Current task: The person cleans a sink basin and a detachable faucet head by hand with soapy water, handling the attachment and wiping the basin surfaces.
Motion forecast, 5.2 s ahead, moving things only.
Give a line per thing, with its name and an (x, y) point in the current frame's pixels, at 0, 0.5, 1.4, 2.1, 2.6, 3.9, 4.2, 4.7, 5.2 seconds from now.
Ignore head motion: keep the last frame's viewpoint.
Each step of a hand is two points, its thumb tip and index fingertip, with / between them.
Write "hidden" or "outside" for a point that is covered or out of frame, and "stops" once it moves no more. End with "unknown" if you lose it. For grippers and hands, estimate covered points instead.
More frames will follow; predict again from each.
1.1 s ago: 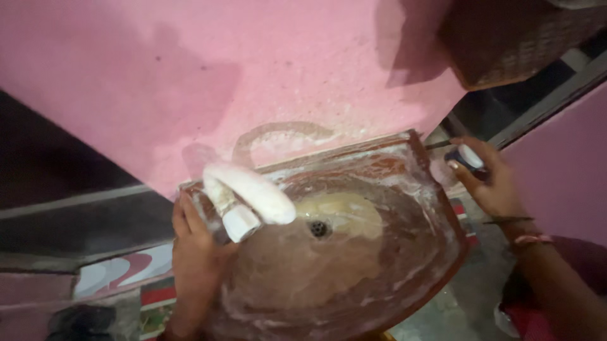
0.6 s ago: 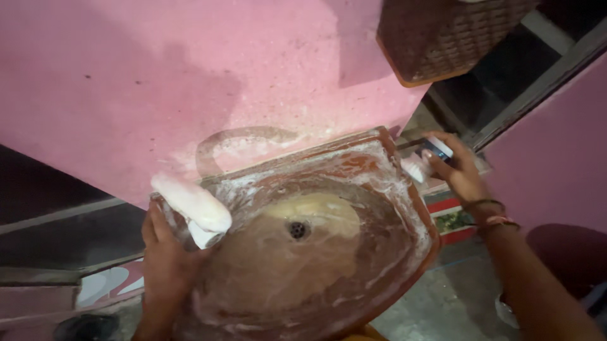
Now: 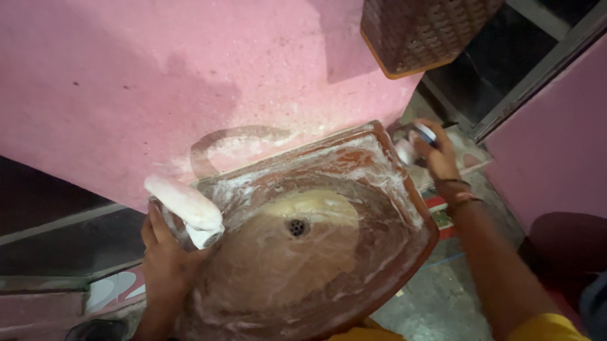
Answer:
small white and blue scrub brush: (416, 143) (413, 136) (411, 136) (423, 148) (428, 160) (371, 148) (351, 139) (347, 144) (325, 154)
right hand: (415, 143)/(417, 126) (411, 131)/(413, 118) (412, 129)/(417, 122) (426, 139)/(431, 132) (429, 150)/(436, 139) (360, 161)/(356, 138) (344, 147)/(348, 127) (338, 145)/(356, 131) (317, 159)/(328, 137)

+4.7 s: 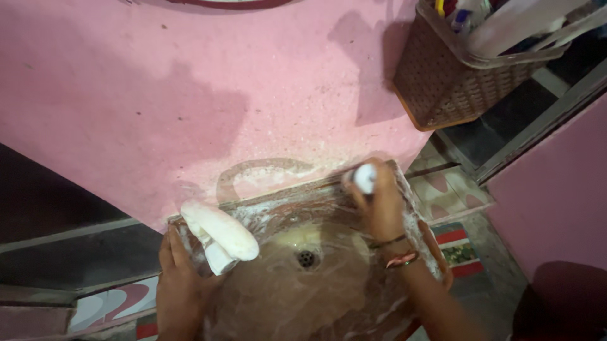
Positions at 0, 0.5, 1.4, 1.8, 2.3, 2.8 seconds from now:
small white and blue scrub brush: (361, 179) (341, 188) (401, 210) (407, 222) (436, 239) (447, 244)
right hand: (352, 179)/(370, 168) (332, 192)/(344, 171) (394, 218)/(389, 188) (400, 231)/(394, 205) (425, 246)/(416, 216) (434, 257)/(422, 226)

